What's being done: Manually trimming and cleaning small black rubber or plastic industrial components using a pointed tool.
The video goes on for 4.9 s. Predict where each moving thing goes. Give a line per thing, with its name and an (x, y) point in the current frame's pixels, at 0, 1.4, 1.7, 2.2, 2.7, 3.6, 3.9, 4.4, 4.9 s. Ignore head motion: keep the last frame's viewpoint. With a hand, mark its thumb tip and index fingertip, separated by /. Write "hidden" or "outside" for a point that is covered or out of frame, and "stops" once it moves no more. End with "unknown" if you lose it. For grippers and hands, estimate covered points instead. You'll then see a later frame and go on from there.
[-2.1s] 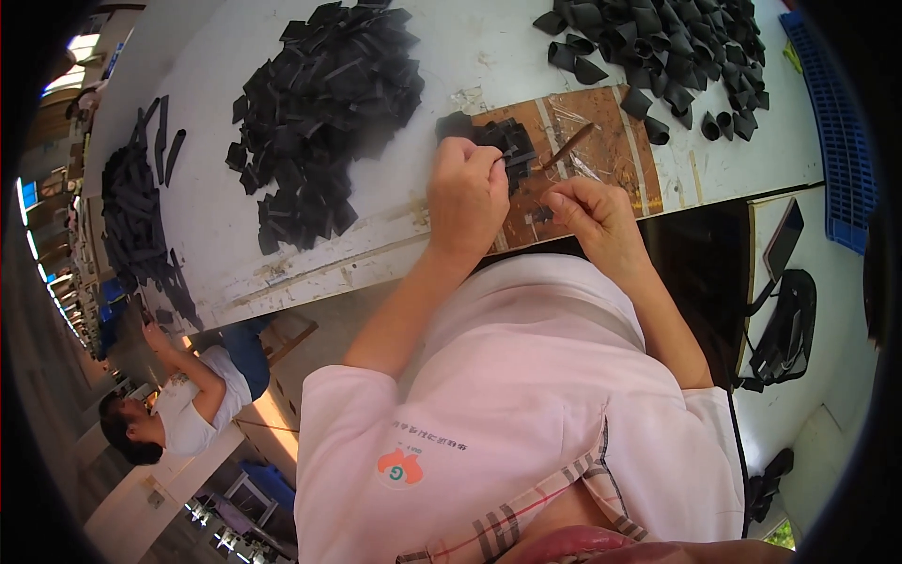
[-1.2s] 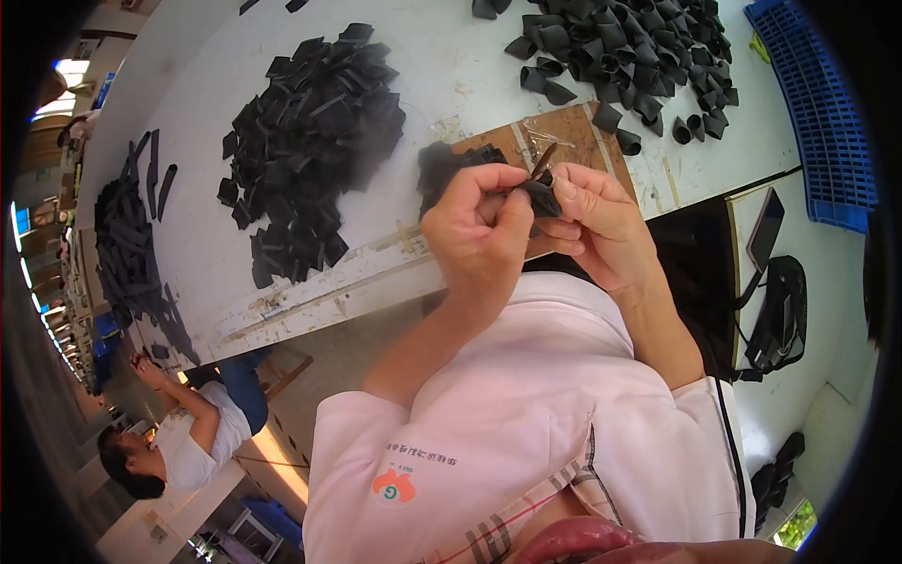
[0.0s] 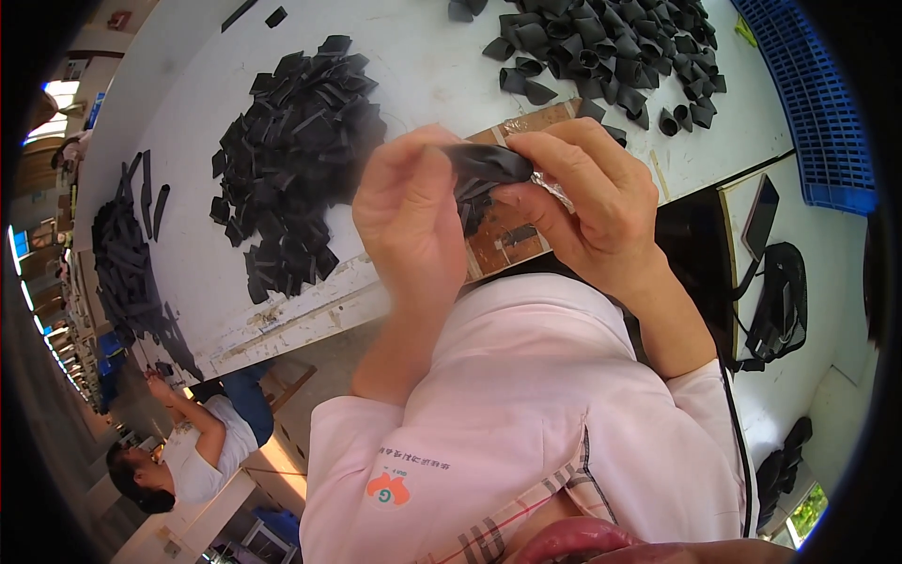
small black fabric sleeve: hidden hidden hidden (505, 204) (516, 201) (504, 173) (490, 179) (500, 174) hidden
left hand: (447, 164)/(451, 147) (476, 192)/(463, 178) (457, 173)/(450, 168) (494, 198)/(489, 189) (487, 192)/(487, 169) (466, 165)/(471, 150) (445, 178)/(452, 173) (504, 174)/(497, 160) (492, 190)/(485, 181)
right hand: (507, 195)/(526, 147) (569, 136)/(551, 152) (538, 201)/(538, 207) (518, 205)/(522, 190) (539, 181)/(533, 206) (511, 203)/(530, 155) (532, 181)/(534, 160) (532, 184)/(532, 168) (584, 118)/(563, 137)

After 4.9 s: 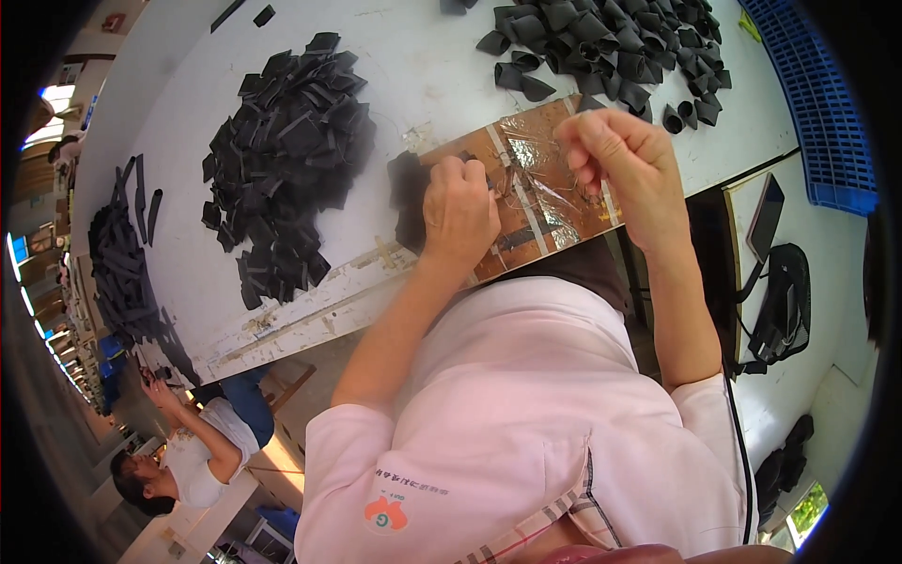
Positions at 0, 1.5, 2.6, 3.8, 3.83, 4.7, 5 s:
small black fabric sleeve: hidden (505, 189) (483, 172) (496, 175) (496, 174) (489, 165) hidden
left hand: (487, 190)/(479, 181) (454, 177)/(466, 147) (411, 163)/(435, 150) (463, 184)/(464, 167) (471, 180)/(469, 160) (495, 178)/(487, 172) (436, 163)/(425, 165)
right hand: (584, 116)/(561, 136) (530, 146)/(535, 191) (512, 206)/(512, 156) (507, 178)/(511, 163) (509, 181)/(511, 163) (524, 175)/(521, 163) (592, 75)/(569, 82)

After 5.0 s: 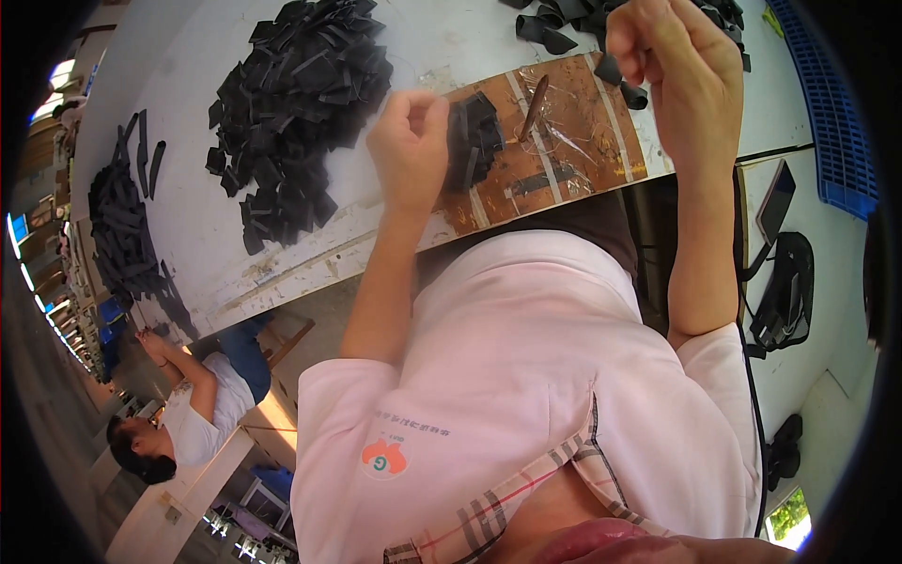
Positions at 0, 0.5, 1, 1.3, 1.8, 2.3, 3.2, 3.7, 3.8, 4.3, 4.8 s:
small black fabric sleeve: hidden hidden (528, 182) (563, 155) (548, 144) (538, 146) (557, 106) (510, 99) (518, 99) (530, 101) (552, 95)
left hand: (457, 103)/(444, 104) (439, 125)/(432, 128) (499, 141)/(509, 148) (537, 168)/(548, 151) (539, 154)/(535, 151) (533, 153)/(529, 135) (543, 103)/(543, 75) (460, 102)/(472, 85) (472, 104)/(479, 80) (514, 96)/(513, 87) (535, 97)/(527, 92)
right hand: (622, 23)/(599, 29) (542, 140)/(537, 155) (532, 151)/(534, 146) (574, 124)/(557, 140) (553, 152)/(559, 136) (565, 132)/(558, 137) (549, 123)/(571, 82) (537, 114)/(553, 106) (542, 110)/(554, 106) (550, 110)/(551, 101) (555, 99)/(560, 96)

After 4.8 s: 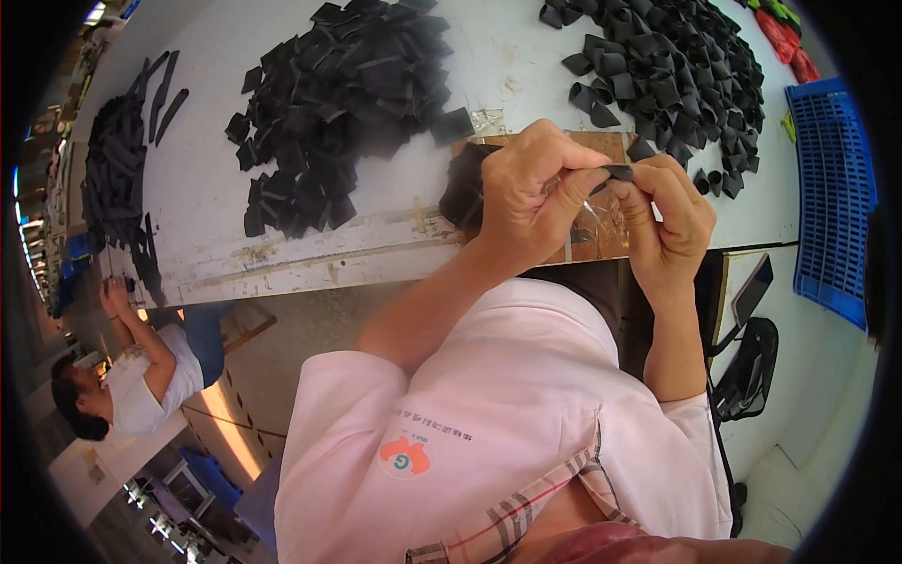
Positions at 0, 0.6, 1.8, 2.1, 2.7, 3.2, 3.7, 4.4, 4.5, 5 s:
small black fabric sleeve: (451, 127) hidden hidden hidden (546, 199) (581, 199) (590, 173) (590, 172) (598, 172) (571, 167)
left hand: (602, 173)/(596, 167) (459, 134)/(457, 129) (540, 196)/(535, 189) (554, 208)/(552, 202) (555, 190)/(552, 180) (558, 177)/(565, 164) (577, 167)/(586, 134) (611, 177)/(617, 161) (610, 180)/(617, 161) (540, 151)/(554, 141)
right hand: (615, 179)/(620, 177) (654, 163)/(631, 162) (561, 222)/(574, 228) (572, 222)/(580, 224) (577, 206)/(579, 197) (625, 194)/(606, 218) (614, 157)/(607, 179) (598, 185)/(615, 180) (597, 187)/(613, 178) (610, 184)/(620, 178)

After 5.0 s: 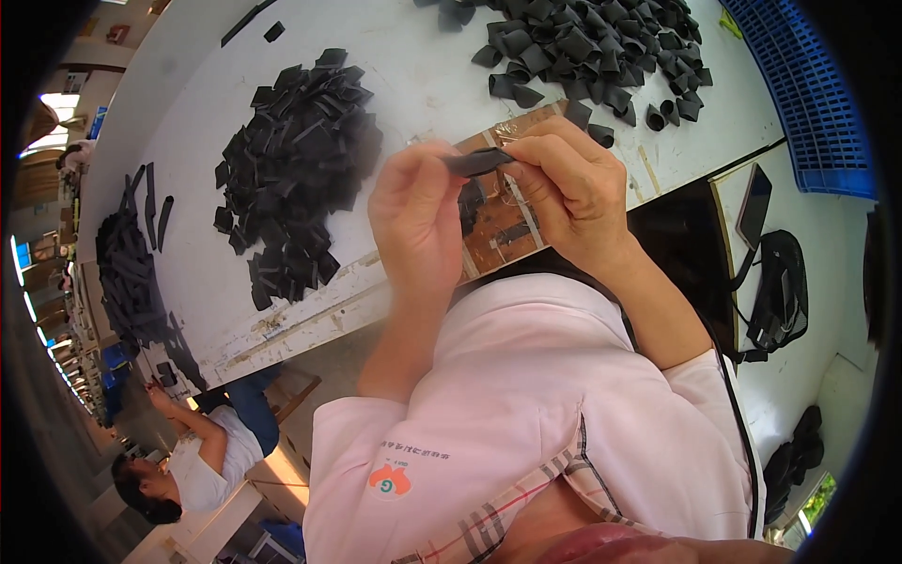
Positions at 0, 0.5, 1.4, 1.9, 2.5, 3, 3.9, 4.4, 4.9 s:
small black fabric sleeve: (478, 162) (505, 150) (517, 146) (527, 181) hidden hidden hidden hidden hidden
left hand: (423, 164)/(434, 149) (485, 140)/(480, 137) (508, 185)/(488, 154) (510, 195)/(504, 195) (413, 179)/(407, 172) (421, 179)/(415, 181) (462, 186)/(461, 180) (506, 210)/(502, 207) (506, 196)/(501, 188)
right hand: (508, 163)/(512, 154) (512, 165)/(513, 155) (549, 141)/(536, 166) (540, 213)/(544, 194) (593, 102)/(586, 95) (502, 216)/(503, 215) (500, 209)/(519, 213) (510, 221)/(520, 194) (515, 200)/(524, 190)

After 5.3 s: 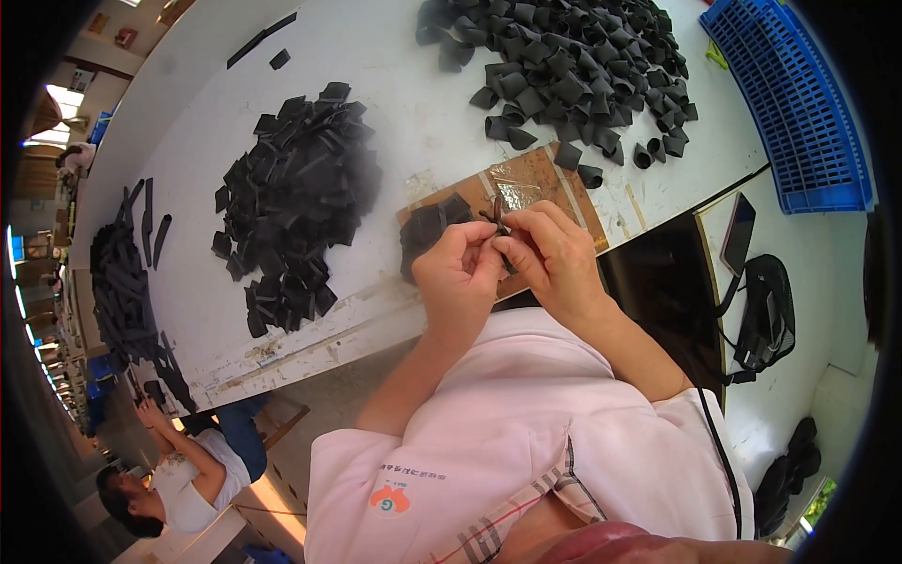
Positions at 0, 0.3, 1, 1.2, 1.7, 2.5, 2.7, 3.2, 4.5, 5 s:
small black fabric sleeve: (502, 230) (501, 240) (496, 223) (491, 224) (494, 212) (480, 202) (505, 201) (490, 208) (479, 212) hidden
left hand: (495, 240)/(494, 231) (486, 236)/(479, 219) (456, 221)/(464, 199) (455, 214)/(469, 189) (469, 211)/(470, 174) (445, 215)/(443, 196) (478, 211)/(476, 195) (468, 211)/(468, 199) (490, 208)/(494, 198) (422, 199)/(409, 191)
right hand: (506, 242)/(511, 233) (512, 236)/(512, 227) (504, 188)/(516, 222) (498, 182)/(509, 219) (499, 184)/(507, 209) (509, 226)/(518, 198) (512, 224)/(507, 184) (506, 219)/(507, 207) (499, 221)/(504, 209) (572, 104)/(549, 116)

